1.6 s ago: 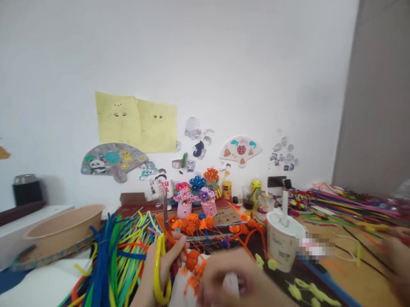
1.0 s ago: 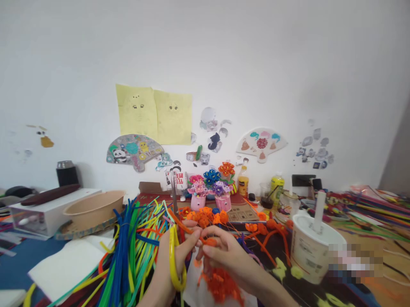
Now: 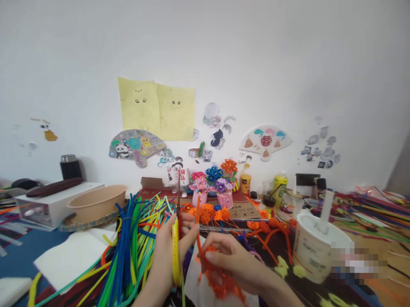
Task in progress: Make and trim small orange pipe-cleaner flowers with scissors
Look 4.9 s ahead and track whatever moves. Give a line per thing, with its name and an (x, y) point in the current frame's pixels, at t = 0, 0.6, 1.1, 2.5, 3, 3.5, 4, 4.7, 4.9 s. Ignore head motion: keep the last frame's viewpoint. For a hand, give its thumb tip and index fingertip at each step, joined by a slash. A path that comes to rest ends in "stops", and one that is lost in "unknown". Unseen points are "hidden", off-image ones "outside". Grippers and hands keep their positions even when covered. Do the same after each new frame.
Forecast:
scissors with yellow and red handles: (177, 221) (192, 225) (187, 222) (202, 232) (205, 234) (207, 236) stops
orange pipe-cleaner flower with stem: (203, 256) (205, 258) (212, 226) (224, 220) (227, 223) (226, 228) (225, 225) (225, 228) (225, 230)
left hand: (202, 225)/(193, 222) (212, 237)/(204, 232) (198, 222)/(195, 229) (205, 237)/(199, 243) (205, 241)/(199, 251) (207, 246)/(203, 252) (210, 245)/(207, 255) (211, 245)/(209, 260) (209, 244)/(206, 257)
right hand: (207, 255)/(207, 257) (198, 271)/(193, 274) (215, 227)/(210, 226) (226, 220)/(223, 210) (230, 215)/(226, 219) (229, 217)/(227, 219) (229, 215)/(228, 221) (230, 217)/(228, 219) (229, 220)/(230, 224)

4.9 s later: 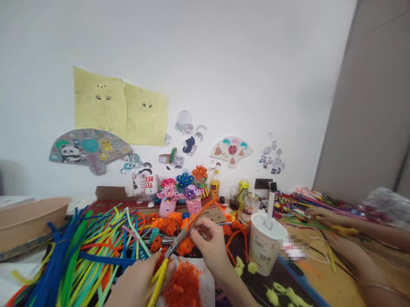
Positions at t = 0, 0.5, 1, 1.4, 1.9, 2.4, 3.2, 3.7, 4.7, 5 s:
scissors with yellow and red handles: (168, 255) (169, 255) (169, 255) (169, 255) (169, 258) (169, 258) (168, 255) (169, 255) (173, 262) (172, 262)
orange pipe-cleaner flower with stem: (185, 242) (185, 245) (181, 247) (182, 250) (182, 252) (183, 253) (182, 256) (182, 255) (179, 264) (178, 264)
left hand: (168, 262)/(165, 277) (170, 263)/(169, 276) (171, 263)/(167, 281) (172, 263)/(166, 281) (174, 263)/(169, 287) (175, 265)/(169, 283) (174, 262)/(167, 282) (174, 263)/(167, 281) (177, 267)/(173, 287) (175, 267)/(169, 287)
right hand: (191, 231)/(191, 235) (191, 228)/(190, 235) (189, 233)/(187, 239) (192, 227)/(192, 234) (191, 227)/(192, 236) (190, 230)/(190, 238) (189, 233)/(186, 239) (194, 224)/(194, 230) (195, 227)/(196, 236) (195, 228)/(197, 238)

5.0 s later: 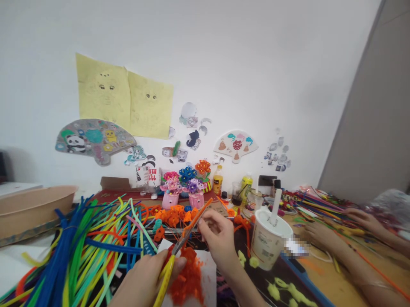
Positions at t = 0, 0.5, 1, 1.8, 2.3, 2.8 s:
left hand: (178, 257)/(172, 276) (175, 258)/(173, 266) (178, 258)/(175, 268) (179, 259)/(176, 264) (176, 257)/(174, 262) (178, 259)/(176, 272)

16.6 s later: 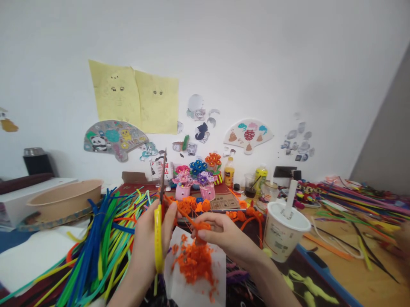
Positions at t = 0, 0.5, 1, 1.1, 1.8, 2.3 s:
scissors with yellow and red handles: (160, 206) (162, 210) (159, 214) (158, 213) (146, 204) (157, 211)
orange pipe-cleaner flower with stem: (201, 230) (201, 231) (201, 241) (201, 243) (200, 236) (198, 245)
left hand: (181, 206)/(176, 218) (184, 211)/(183, 225) (180, 210)/(175, 225) (177, 210)/(173, 223) (169, 200)/(163, 211) (174, 209)/(171, 217)
right hand: (197, 234)/(194, 227) (198, 247)/(201, 220) (202, 261)/(206, 228) (202, 265)/(203, 228) (197, 235)/(195, 236) (195, 257)/(185, 245)

